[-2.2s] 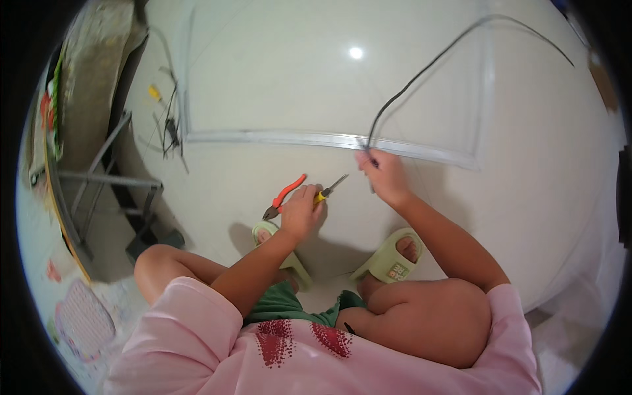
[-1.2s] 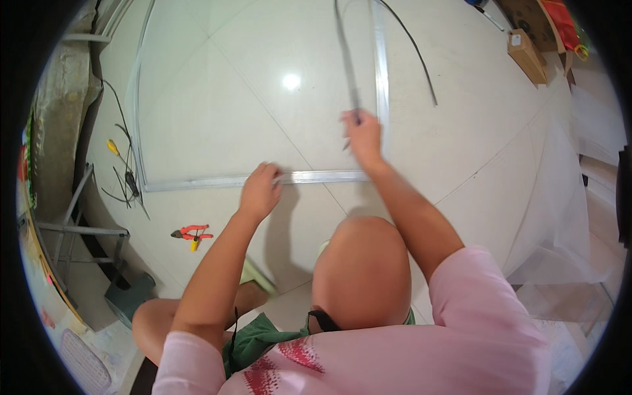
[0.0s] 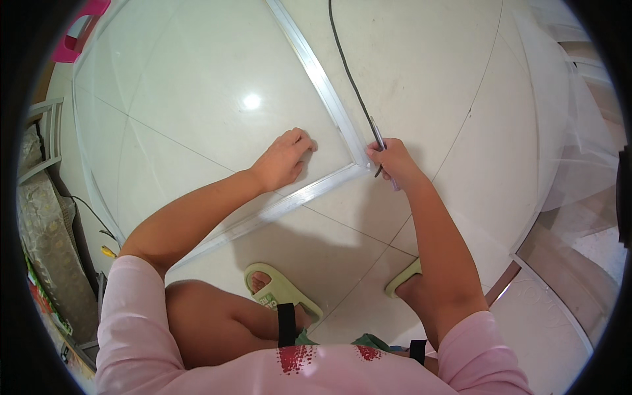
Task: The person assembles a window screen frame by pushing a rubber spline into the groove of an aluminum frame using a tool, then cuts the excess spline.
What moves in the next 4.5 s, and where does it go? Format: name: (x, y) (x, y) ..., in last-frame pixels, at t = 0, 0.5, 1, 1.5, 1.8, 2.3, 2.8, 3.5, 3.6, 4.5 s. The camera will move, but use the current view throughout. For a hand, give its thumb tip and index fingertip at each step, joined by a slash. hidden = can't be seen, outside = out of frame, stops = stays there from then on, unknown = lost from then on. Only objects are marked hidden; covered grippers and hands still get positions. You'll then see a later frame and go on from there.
long black rubber spline: (337, 39) (313, 37) (299, 33) (311, 31) (359, 30) outside outside outside outside outside
purple-handled scissors: (381, 144) (347, 154) (354, 126) (370, 119) (434, 124) (378, 125) (377, 138) (388, 140) (387, 137) (393, 136)
translucent screen mesh sheet: (207, 99) (200, 102) (197, 108) (195, 106) (199, 103) (197, 112) (196, 132) (205, 140) (206, 139) (208, 129)
left hand: (297, 165)/(313, 150) (331, 144)/(332, 146) (303, 129)/(306, 128) (296, 132)/(298, 131) (310, 135)/(313, 128) (330, 204)/(337, 182) (264, 228)/(259, 218) (249, 236)/(244, 227) (246, 232)/(241, 222) (244, 232)/(246, 229)
right hand: (369, 152)/(371, 153) (330, 166)/(330, 165) (343, 134)/(344, 125) (357, 121)/(361, 122) (421, 123)/(425, 135) (350, 135)/(361, 137) (362, 143)/(371, 144) (367, 147)/(378, 147) (366, 145)/(377, 147) (372, 150)/(383, 153)

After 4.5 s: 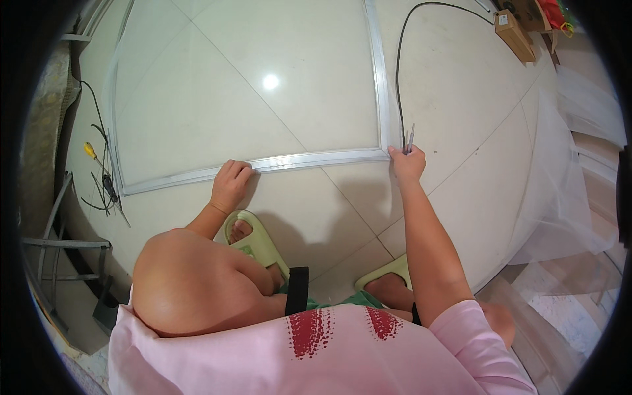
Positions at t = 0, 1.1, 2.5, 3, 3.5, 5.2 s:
long black rubber spline: (410, 14) (415, 11) (263, 31) (282, 25) (275, 25) (196, 44)
purple-handled scissors: (410, 144) (402, 137) (255, 152) (253, 139) (258, 131) (203, 152)
translucent screen mesh sheet: (247, 74) (225, 65) (197, 70) (221, 64) (202, 62) (189, 64)
left hand: (247, 175)/(251, 172) (259, 173)/(264, 161) (147, 186)/(148, 191) (173, 166)/(175, 171) (169, 170)/(172, 177) (150, 178)/(152, 179)
right hand: (388, 149)/(397, 155) (385, 140)/(397, 143) (249, 167)/(258, 154) (242, 154)/(260, 146) (250, 154)/(266, 143) (204, 163)/(209, 152)

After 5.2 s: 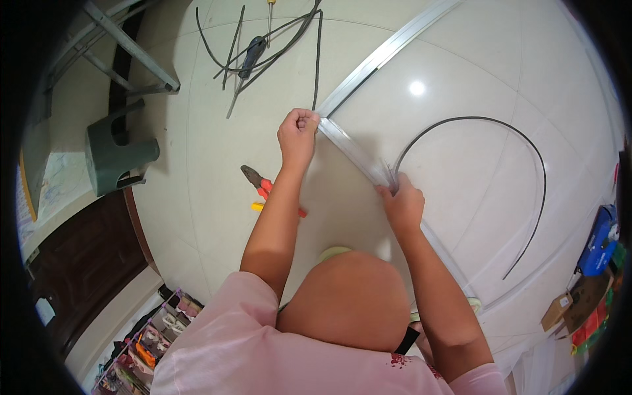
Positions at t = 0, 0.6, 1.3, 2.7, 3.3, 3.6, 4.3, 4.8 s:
long black rubber spline: (502, 122) (505, 125) (585, 162) (555, 264) (562, 260) (559, 259) (562, 258) hidden
purple-handled scissors: (390, 181) (388, 182) (504, 275) (493, 296) (492, 298) (490, 302) (494, 298) hidden
translucent screen mesh sheet: (484, 133) (487, 130) (532, 178) (530, 231) (529, 228) (525, 221) (529, 222) (534, 223)
left hand: (316, 117)/(315, 119) (318, 117)/(313, 122) (455, 232)/(462, 231) (462, 294)/(474, 298) stops
right hand: (380, 188)/(394, 190) (377, 189)/(393, 190) (503, 266)/(497, 275) (483, 297)/(486, 298) stops

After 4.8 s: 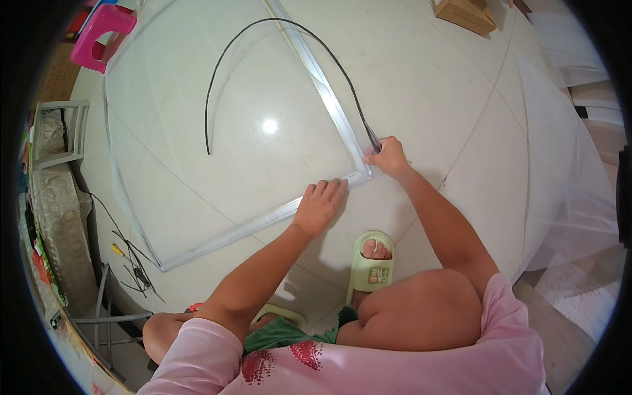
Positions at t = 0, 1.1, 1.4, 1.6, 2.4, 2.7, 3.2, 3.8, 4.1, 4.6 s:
long black rubber spline: hidden outside (230, 2) (230, 2) (290, 16) (301, 28) (309, 33) (307, 36) (308, 36) (233, 5)
purple-handled scissors: hidden (319, 61) (326, 63) (330, 57) (327, 57) (325, 55) (329, 53) (328, 63) (329, 63) (337, 72)
translucent screen mesh sheet: (217, 128) (203, 100) (209, 95) (211, 95) (227, 104) (228, 111) (230, 111) (230, 110) (231, 110) (216, 97)
left hand: (330, 203)/(345, 181) (345, 196)/(356, 154) (344, 197)/(348, 153) (342, 199)/(350, 154) (339, 196)/(356, 160) (347, 196)/(357, 161) (347, 190)/(355, 156) (345, 185)/(350, 150) (348, 186)/(356, 154) (349, 173)/(359, 149)

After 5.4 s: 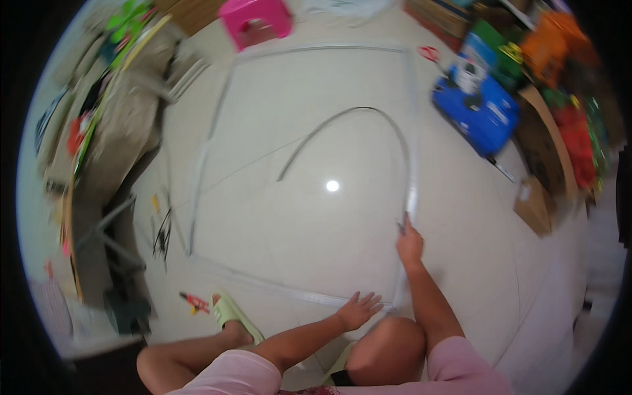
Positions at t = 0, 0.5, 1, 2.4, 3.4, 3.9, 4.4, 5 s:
long black rubber spline: (368, 108) (360, 111) (406, 147) (365, 174) (295, 213) (273, 210) (253, 212) (282, 196)
purple-handled scissors: (402, 227) (409, 228) (414, 225) (324, 288) (267, 274) (253, 274) (236, 271) (255, 276)
translucent screen mesh sheet: (306, 163) (297, 176) (304, 221) (283, 222) (255, 213) (241, 211) (232, 210) (257, 220)
left hand: (365, 316)/(380, 302) (348, 313)/(352, 298) (338, 323)/(347, 299) (250, 297)/(267, 287) (239, 287)/(232, 269) (201, 259)/(198, 259) (196, 255)/(197, 256) (193, 252)/(192, 250)
right hand: (401, 232)/(407, 212) (407, 230)/(413, 211) (409, 229)/(416, 215) (318, 294)/(327, 292) (261, 278)/(269, 280) (250, 276)/(253, 275) (230, 276)/(238, 274) (248, 276)/(256, 277)

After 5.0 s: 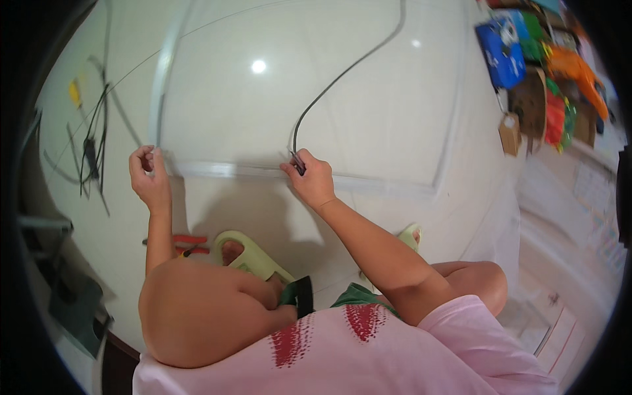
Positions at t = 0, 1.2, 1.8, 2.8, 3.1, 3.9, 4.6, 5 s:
long black rubber spline: (375, 49) (453, 68) (455, 95) (458, 80) (458, 79) (457, 79) (471, 83) (468, 63)
purple-handled scissors: (297, 164) (435, 175) (441, 178) (439, 177) (439, 175) (436, 177) (442, 166) (433, 167)
translucent screen mesh sheet: (316, 74) (385, 91) (411, 103) (408, 98) (408, 98) (407, 97) (411, 96) (401, 80)
left hand: (163, 151)/(158, 148) (392, 196)/(412, 190) (410, 192)/(426, 182) (408, 191)/(422, 187) (408, 190)/(422, 187) (411, 194)/(425, 186) (416, 193)/(431, 185) (419, 190)/(425, 184)
right hand: (284, 167)/(298, 166) (428, 191)/(432, 186) (431, 186)/(432, 182) (429, 182)/(429, 180) (428, 181)/(430, 181) (426, 183)/(429, 183) (436, 164)/(434, 174) (430, 171)/(427, 174)

